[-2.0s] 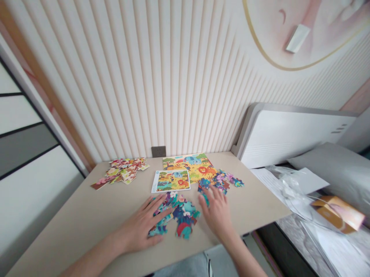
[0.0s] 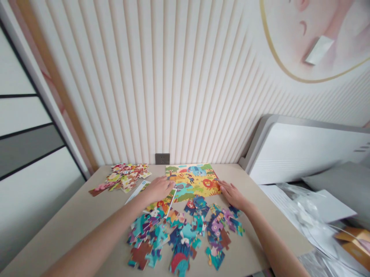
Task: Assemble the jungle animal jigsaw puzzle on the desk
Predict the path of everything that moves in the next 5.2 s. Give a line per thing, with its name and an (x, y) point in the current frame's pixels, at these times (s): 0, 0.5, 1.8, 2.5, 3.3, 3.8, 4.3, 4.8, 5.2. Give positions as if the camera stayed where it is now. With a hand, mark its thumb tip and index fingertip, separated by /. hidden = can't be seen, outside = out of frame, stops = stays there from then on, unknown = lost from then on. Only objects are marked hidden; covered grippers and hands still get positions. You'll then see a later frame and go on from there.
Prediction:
pile of teal and purple puzzle pieces: (186, 231) (186, 231) (186, 231) (184, 233) (179, 219) (172, 215) (172, 211) (166, 206) (166, 206)
assembled jungle animal puzzle: (193, 182) (206, 180) (227, 177) stops
puzzle reference picture booklet: hidden (153, 189) (153, 189) (153, 189) (153, 189) (153, 189) (153, 189) (153, 189) (155, 177)
right hand: (222, 189)/(218, 184) (233, 190)/(229, 184) (235, 183)/(238, 178) (226, 221)/(223, 200) (188, 209)/(192, 191) (173, 241)/(177, 206) (185, 207)/(188, 191) (182, 181)/(183, 179) (172, 175)/(175, 173)

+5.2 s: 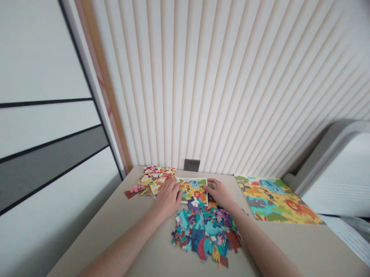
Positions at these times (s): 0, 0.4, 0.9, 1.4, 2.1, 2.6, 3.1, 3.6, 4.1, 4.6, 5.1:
puzzle reference picture booklet: (191, 191) (205, 175) (214, 192) (212, 201) (204, 194) (211, 202) (213, 201) (217, 210) (201, 205) (205, 180) (223, 208)
left hand: (182, 192)/(182, 184) (182, 191)/(181, 179) (189, 205)/(189, 184) (189, 214)/(188, 190) (180, 194)/(181, 193) (183, 193)/(180, 206) (182, 187)/(182, 200) (179, 182)/(188, 196) (177, 175)/(180, 178) (180, 173)/(185, 175) (192, 188)/(188, 203)
right hand: (204, 186)/(205, 183) (220, 171)/(220, 164) (229, 199)/(228, 189) (231, 198)/(229, 199) (233, 197)/(228, 193) (231, 200)/(230, 204) (235, 199)/(234, 202) (242, 201)/(239, 207) (232, 220)/(225, 217) (232, 211)/(234, 194) (239, 204)/(239, 203)

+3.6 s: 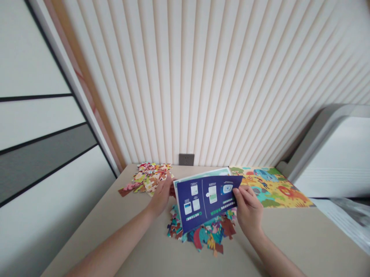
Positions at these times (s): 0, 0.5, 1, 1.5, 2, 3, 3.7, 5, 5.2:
puzzle reference picture booklet: (207, 200) (192, 197) (196, 171) (213, 198) (203, 192) (209, 164) (200, 163) stops
left hand: (171, 176)/(182, 189) (169, 170)/(173, 173) (171, 167)/(177, 169) (185, 181)/(182, 196) (190, 186)/(192, 181) (183, 189)/(182, 198) (183, 190)/(180, 200) (184, 198)/(184, 201) (183, 203)/(185, 203)
right hand: (235, 190)/(232, 196) (225, 209)/(218, 207) (226, 200)/(227, 184) (232, 193)/(232, 192) (223, 193)/(220, 188) (224, 172)/(223, 173) (215, 166)/(216, 164) (217, 209)/(215, 199) (222, 203)/(219, 197)

